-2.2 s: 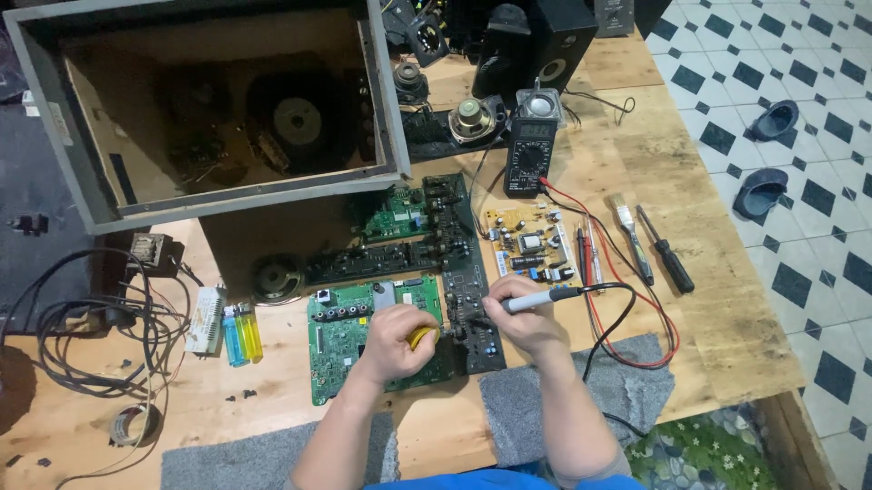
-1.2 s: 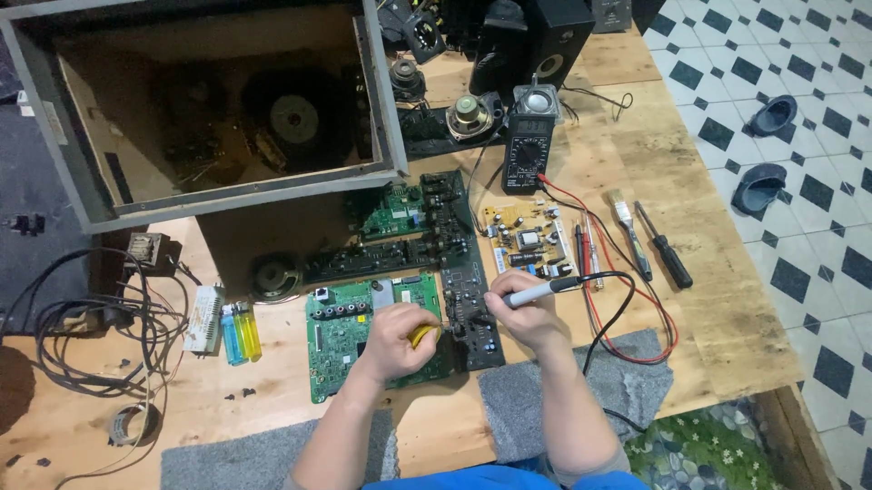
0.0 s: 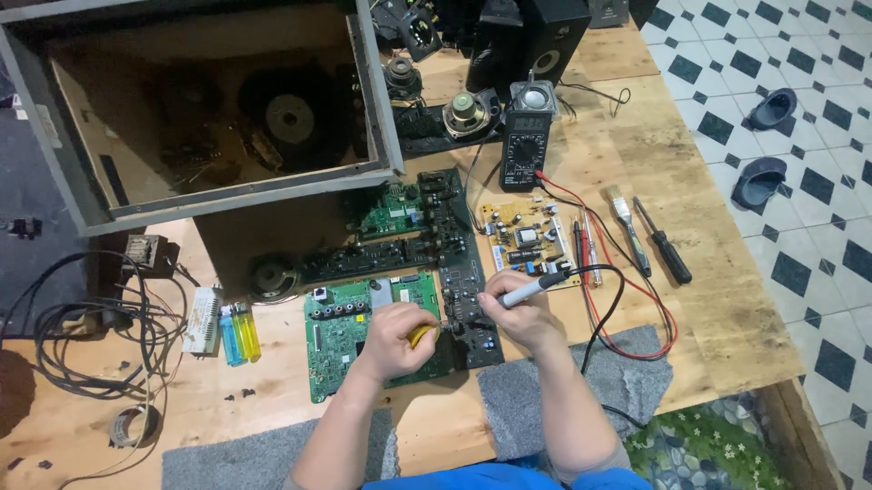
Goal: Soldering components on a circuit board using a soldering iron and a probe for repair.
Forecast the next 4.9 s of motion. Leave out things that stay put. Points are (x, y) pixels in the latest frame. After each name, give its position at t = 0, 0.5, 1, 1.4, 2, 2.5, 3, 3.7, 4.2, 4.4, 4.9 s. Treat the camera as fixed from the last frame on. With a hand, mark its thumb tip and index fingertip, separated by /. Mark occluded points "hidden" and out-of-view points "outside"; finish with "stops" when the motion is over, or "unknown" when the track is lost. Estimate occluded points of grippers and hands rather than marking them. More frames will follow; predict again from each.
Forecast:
soldering iron with gray handle: (522, 291) (522, 291) (521, 292) (524, 292) (517, 294) (515, 295) (517, 293) (550, 284) (535, 290) stops
yellow solder wire spool: (420, 335) (420, 334) (421, 334) (427, 346) (437, 361) (437, 356) (431, 349) (435, 326) stops
left hand: (438, 329)/(438, 331) (438, 329)/(438, 330) (439, 329)/(438, 330) (443, 345)/(440, 344) (450, 354)/(449, 351) (451, 352)/(450, 349) (445, 343)/(446, 344) (444, 318)/(448, 315) (447, 323)/(450, 321) stops
right hand: (477, 291)/(488, 307) (477, 293)/(488, 306) (477, 294)/(488, 307) (478, 292)/(489, 308) (475, 296)/(487, 311) (472, 297)/(484, 309) (474, 298)/(484, 308) (505, 275)/(513, 292) (493, 281)/(503, 297) stops

